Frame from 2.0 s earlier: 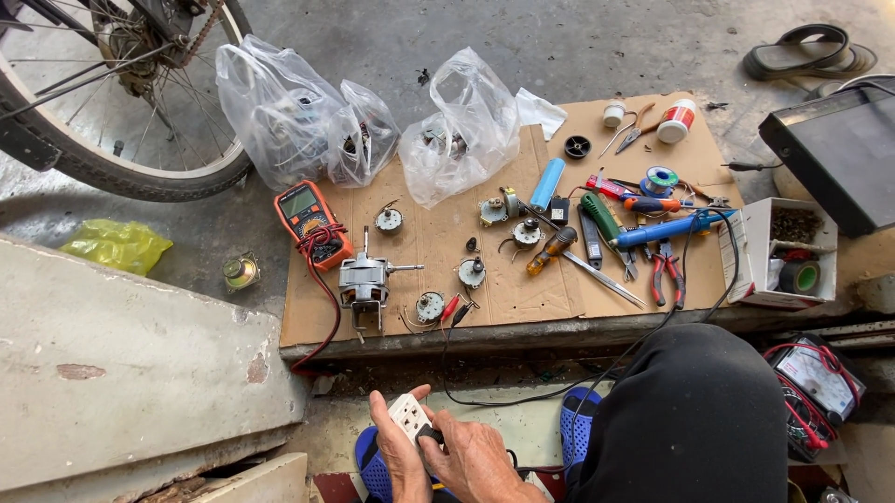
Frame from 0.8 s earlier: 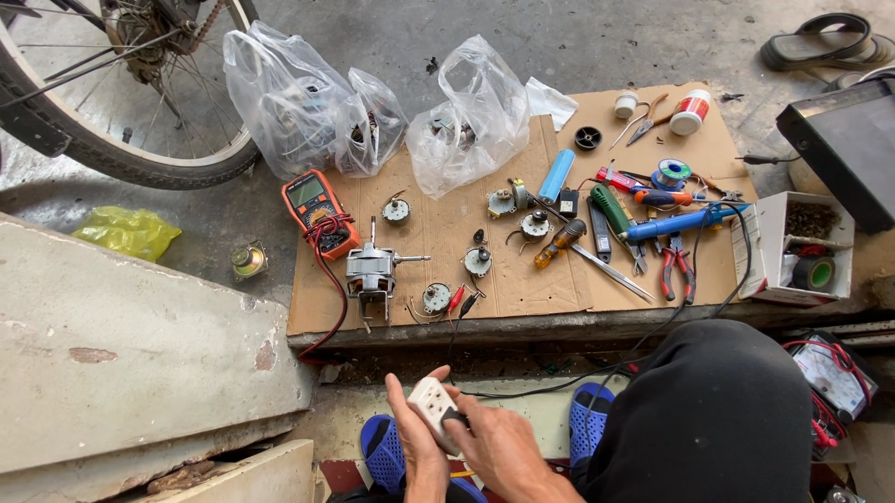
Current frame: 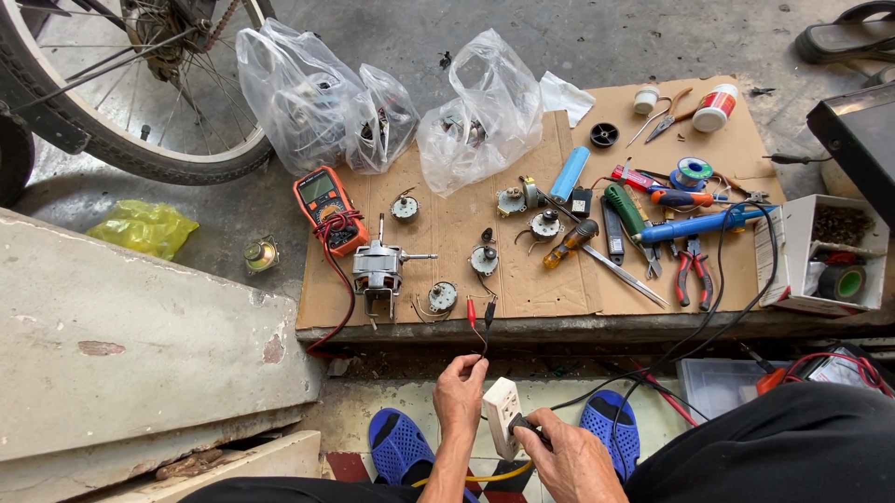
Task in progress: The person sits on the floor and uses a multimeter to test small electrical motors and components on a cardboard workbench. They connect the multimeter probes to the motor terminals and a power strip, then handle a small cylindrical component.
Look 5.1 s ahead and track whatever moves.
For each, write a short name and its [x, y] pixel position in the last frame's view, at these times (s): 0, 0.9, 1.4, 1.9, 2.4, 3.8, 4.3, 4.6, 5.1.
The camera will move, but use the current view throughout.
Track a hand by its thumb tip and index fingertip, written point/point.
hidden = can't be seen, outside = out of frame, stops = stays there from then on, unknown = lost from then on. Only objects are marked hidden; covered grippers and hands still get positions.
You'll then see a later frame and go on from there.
white power strip: [502, 415] [501, 420] [499, 418] [500, 418] [487, 420] [465, 420] [483, 418] stops
black plug with alligator-clip cord: [523, 428] [521, 431] [521, 432] [520, 432] [508, 435] [496, 437] stops
left hand: [483, 362]/[484, 361] [485, 397]/[504, 392] [502, 386]/[493, 377] [498, 378]/[475, 363] [452, 376]/[500, 384] [419, 380]/[481, 400] [448, 377]/[503, 410] stops
right hand: [521, 433]/[529, 433] [517, 436]/[529, 436] [515, 437]/[528, 437] [515, 436]/[529, 435] [505, 440]/[520, 440] [492, 447]/[505, 443] [496, 448]/[504, 427] [495, 447]/[510, 441] [495, 447]/[511, 441]

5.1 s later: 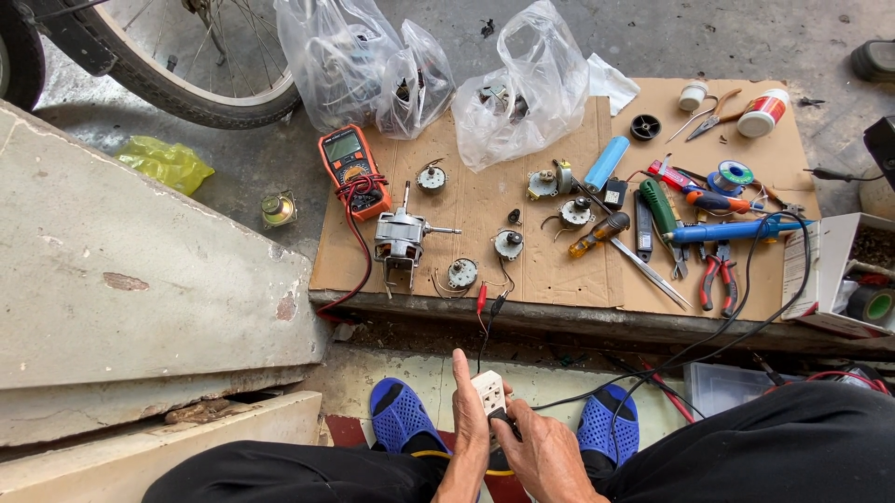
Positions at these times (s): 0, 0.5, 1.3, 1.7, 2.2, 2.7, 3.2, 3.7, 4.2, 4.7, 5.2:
white power strip: [489, 397] [463, 405] [420, 380] stops
black plug with alligator-clip cord: [499, 418] [508, 416] [525, 421] stops
small round metal motor with black knob: [509, 243] [509, 243] [509, 243] [510, 253] [516, 312] [513, 335] [512, 357] [514, 367] [513, 372] stops
left hand: [457, 354]/[508, 392] [416, 365]/[473, 379] [437, 346]/[430, 332] [441, 339]/[437, 326] [516, 336]/[503, 297] [511, 359]/[497, 333] [522, 393]/[511, 327] [526, 405]/[509, 341] [526, 407]/[509, 345] [522, 409]/[510, 347] [523, 411]/[513, 352]
right hand: [496, 427]/[511, 423] [502, 424]/[519, 429] [524, 286]/[533, 267] [514, 248]/[523, 254] [536, 328]/[542, 311] [544, 335]/[537, 322] [535, 357]/[523, 338] [534, 370]/[525, 347] [535, 373]/[524, 351] stops

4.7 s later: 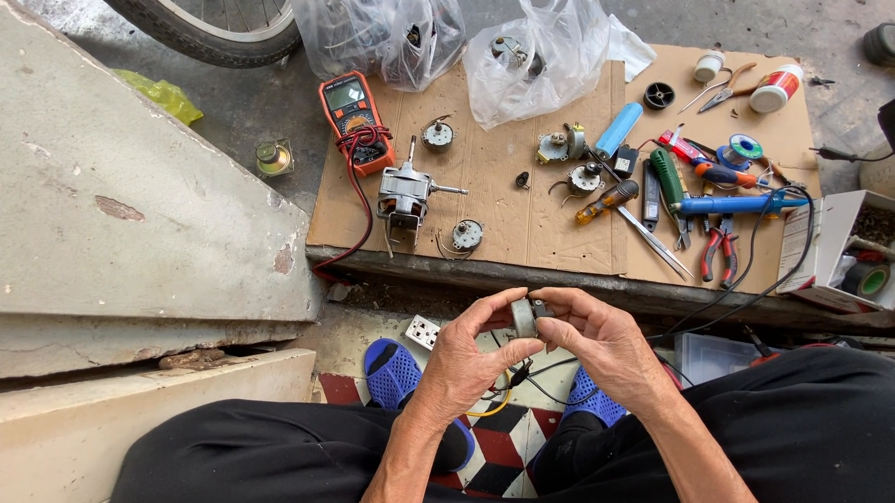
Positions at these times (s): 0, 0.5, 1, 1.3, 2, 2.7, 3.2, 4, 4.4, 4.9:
small round metal motor with black knob: [526, 317] [525, 319] [526, 319] [526, 320] [526, 324] [526, 323] [527, 322] [528, 323] [529, 322] [547, 248]
left hand: [539, 348]/[526, 292] [539, 350]/[529, 296] [538, 349]/[530, 299] [538, 349]/[532, 298] [539, 357]/[529, 304] [538, 354]/[529, 302] [540, 355]/[529, 304] [538, 354]/[528, 303] [538, 352]/[532, 300] [469, 265]/[456, 247]
right hand: [541, 325]/[529, 296] [545, 322]/[532, 298] [546, 323]/[534, 300] [546, 323]/[534, 300] [546, 329]/[536, 303] [546, 326]/[537, 303] [547, 329]/[539, 303] [554, 317]/[537, 305] [548, 315]/[540, 307] [549, 245]/[561, 240]

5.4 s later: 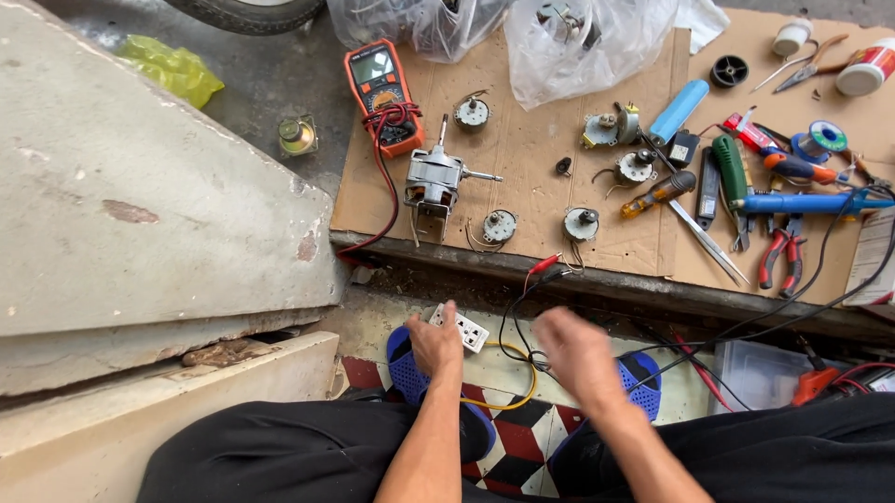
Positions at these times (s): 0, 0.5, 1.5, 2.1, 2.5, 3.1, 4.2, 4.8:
white power strip: [460, 328] [444, 321] [409, 316] [477, 358] [482, 360] [493, 355] stops
black plug with alligator-clip cord: [531, 358] [535, 364] [565, 324] [512, 368] [507, 362] [507, 364] [509, 366] [499, 372]
left hand: [454, 305]/[420, 317] [460, 320]/[422, 319] [425, 312]/[394, 291] [429, 316]/[486, 313] [449, 321]/[496, 320] [473, 328]/[514, 335] [473, 335]/[511, 336] [460, 322]/[507, 348]
right hand: [534, 332]/[532, 324] [531, 337]/[535, 330] [588, 332]/[570, 332] [512, 375]/[508, 365] [510, 372]/[506, 361] [507, 375]/[509, 367] [506, 374]/[503, 372] [492, 377]/[497, 357]

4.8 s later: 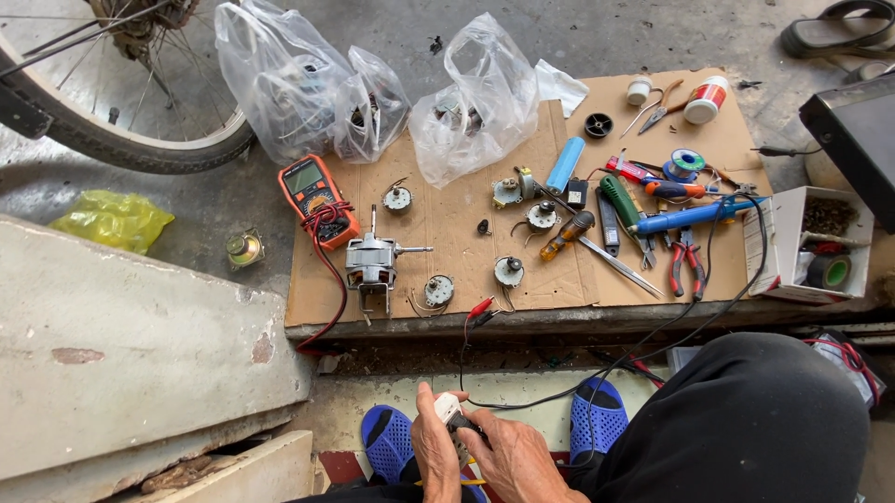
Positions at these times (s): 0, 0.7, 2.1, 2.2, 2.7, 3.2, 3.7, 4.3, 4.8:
black plug with alligator-clip cord: [461, 426] [464, 427] [463, 429] [463, 430] [463, 429] [464, 430] [474, 430] [471, 436] [471, 442]
left hand: [420, 387]/[471, 401] [422, 388]/[472, 405] [422, 389]/[475, 401] [420, 388]/[475, 400] [418, 390]/[474, 401] [417, 390]/[474, 403] [396, 384]/[457, 389] [403, 381]/[462, 390] [413, 381]/[471, 400]
right hand: [462, 434]/[466, 414] [462, 438]/[457, 400] [462, 437]/[470, 419] [461, 438]/[470, 420] [460, 438]/[476, 430] [462, 440]/[473, 424] [473, 443]/[495, 445] [469, 447]/[490, 444] [469, 455]/[492, 456]

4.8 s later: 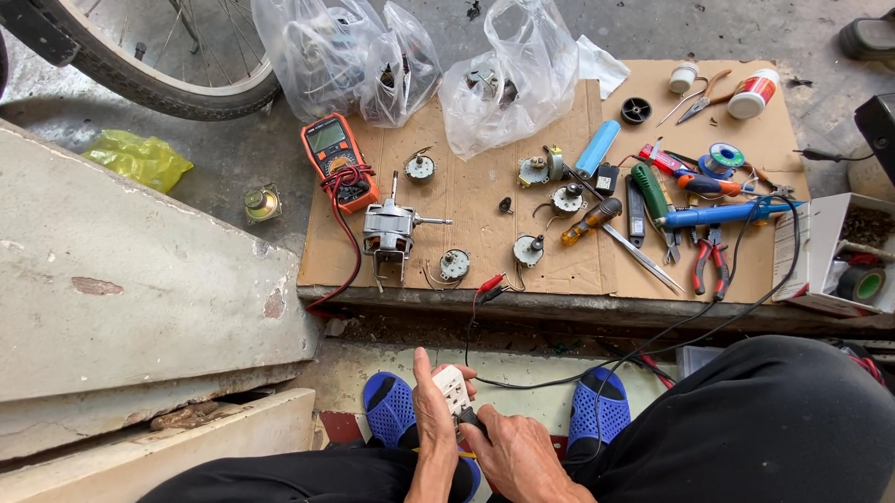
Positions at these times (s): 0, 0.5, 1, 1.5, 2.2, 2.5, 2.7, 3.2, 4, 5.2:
left hand: [419, 352]/[474, 377] [428, 349]/[477, 381] [443, 353]/[489, 389] [438, 358]/[483, 378] [426, 355]/[484, 380] [427, 360]/[480, 387] [426, 361]/[477, 386] [410, 359]/[468, 374] [429, 357]/[483, 388] [438, 364]/[488, 393]
right hand: [467, 430]/[489, 433] [471, 429]/[494, 435] [470, 430]/[495, 442] [471, 427]/[493, 436] [478, 416]/[482, 421] [471, 420]/[484, 417] [472, 418]/[483, 414] [472, 424]/[496, 437] [471, 418]/[487, 426] [473, 417]/[487, 430]

